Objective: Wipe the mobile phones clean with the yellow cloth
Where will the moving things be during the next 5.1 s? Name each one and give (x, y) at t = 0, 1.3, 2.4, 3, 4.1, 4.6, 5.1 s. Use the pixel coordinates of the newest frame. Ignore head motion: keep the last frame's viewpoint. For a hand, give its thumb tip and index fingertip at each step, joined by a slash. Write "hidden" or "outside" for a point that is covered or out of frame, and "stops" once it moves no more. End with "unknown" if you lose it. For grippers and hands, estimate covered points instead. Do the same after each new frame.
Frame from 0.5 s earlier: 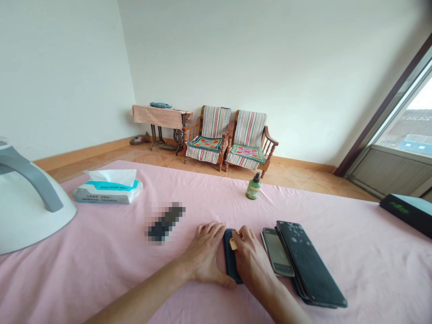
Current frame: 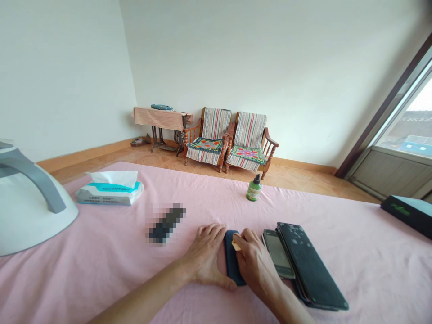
yellow cloth: (236, 243) (234, 240) (233, 246) (232, 256) (236, 245) (237, 241) (233, 241)
right hand: (244, 251)/(232, 248) (239, 243)/(229, 246) (238, 245)/(227, 247) (240, 256)/(225, 255) (243, 251)/(233, 254) (245, 246)/(233, 243) (241, 247)/(228, 245)

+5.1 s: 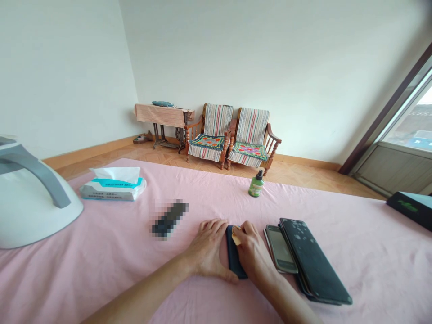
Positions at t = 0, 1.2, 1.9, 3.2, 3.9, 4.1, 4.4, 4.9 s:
yellow cloth: (236, 237) (239, 232) (241, 232) (242, 282) (250, 264) (253, 267) (250, 265) (240, 266)
blue keypad phone: (234, 253) (237, 253) (237, 252) (237, 248) (234, 251) (232, 249) (227, 242) (233, 248)
left hand: (235, 280)/(234, 227) (237, 283)/(233, 226) (237, 283)/(233, 225) (237, 280)/(234, 225) (236, 279)/(234, 241) (240, 280)/(234, 242) (231, 254)/(235, 253) (229, 260)/(234, 263)
right hand: (244, 243)/(230, 240) (247, 238)/(234, 235) (249, 239)/(237, 238) (245, 282)/(229, 276) (240, 247)/(235, 254) (242, 244)/(238, 249) (241, 246)/(235, 243) (237, 261)/(226, 255)

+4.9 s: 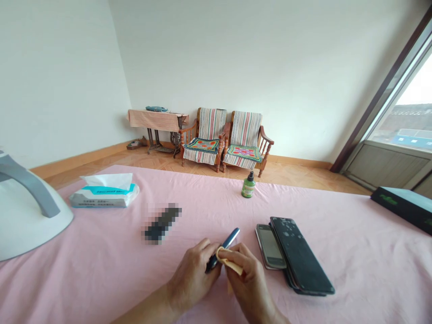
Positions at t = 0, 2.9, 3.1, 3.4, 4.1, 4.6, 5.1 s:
yellow cloth: (229, 265) hidden (257, 295) (236, 244) (235, 245) (236, 253) (237, 280)
blue keypad phone: (223, 248) (272, 241) stops
black keypad phone: (163, 223) (219, 251) (229, 268) (227, 264) stops
left hand: (220, 260)/(225, 263) (220, 269)/(221, 238) (228, 295)/(226, 242) (221, 295)/(225, 230) (227, 301)/(228, 228) (224, 304)/(228, 240) (219, 305)/(226, 239)

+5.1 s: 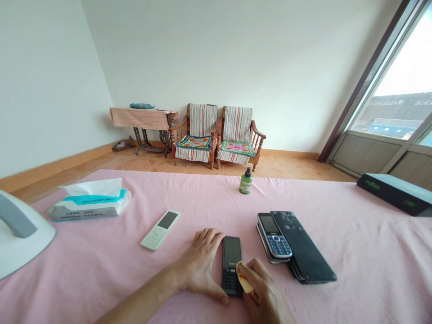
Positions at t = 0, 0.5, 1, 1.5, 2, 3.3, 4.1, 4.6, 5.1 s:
yellow cloth: (244, 279) (228, 247) (233, 245) (225, 250) (231, 247) (226, 249) (229, 263) (231, 264) (232, 254)
left hand: (228, 307)/(229, 238) (233, 306)/(229, 244) (233, 306)/(229, 243) (234, 308)/(229, 244) (232, 303)/(228, 241) (232, 298)/(227, 240) (228, 289)/(227, 238) (233, 296)/(228, 237) (235, 300)/(227, 238)
right hand: (252, 292)/(234, 272) (240, 252)/(227, 249) (238, 248)/(226, 246) (238, 249)/(225, 248) (239, 250)/(226, 250) (238, 254)/(222, 250) (228, 269)/(226, 265) (236, 270)/(225, 258) (241, 264)/(229, 262)

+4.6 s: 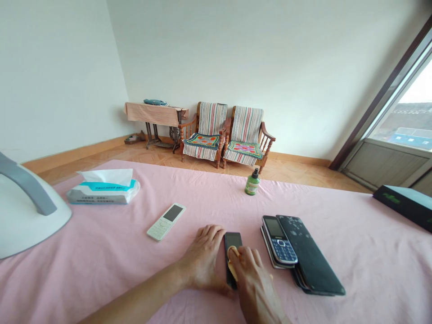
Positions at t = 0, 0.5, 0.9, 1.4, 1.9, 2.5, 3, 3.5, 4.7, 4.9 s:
yellow cloth: (232, 262) (234, 252) (237, 253) (240, 252) (245, 262) (240, 246) (237, 241) (231, 244) (231, 241) (227, 246)
right hand: (237, 268)/(227, 255) (242, 264)/(231, 260) (249, 269)/(233, 257) (251, 268)/(237, 253) (252, 269)/(238, 255) (249, 258)/(238, 250) (245, 251)/(236, 247) (241, 253)/(229, 244) (239, 247)/(230, 244) (237, 248)/(227, 242)

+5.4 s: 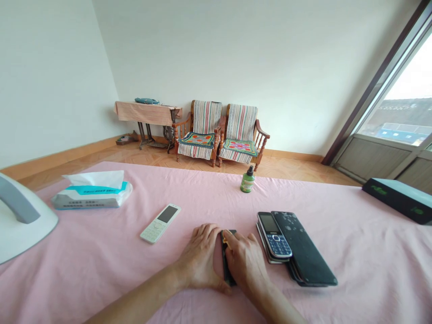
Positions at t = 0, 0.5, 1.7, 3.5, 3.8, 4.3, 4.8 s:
yellow cloth: (225, 241) (223, 247) (234, 262) (225, 265) (224, 265) (230, 261) (229, 260)
black keypad phone: (228, 258) (228, 258) (230, 252) stops
left hand: (227, 292)/(226, 236) (229, 290)/(226, 237) (228, 282)/(223, 232) (222, 274)/(222, 228) (220, 270)/(223, 228) (223, 277)/(224, 228) (225, 278)/(224, 228)
right hand: (234, 245)/(225, 242) (232, 250)/(222, 246) (242, 268)/(232, 270) (238, 273)/(228, 266) (237, 275)/(227, 268) (239, 273)/(230, 271) (240, 273)/(231, 273)

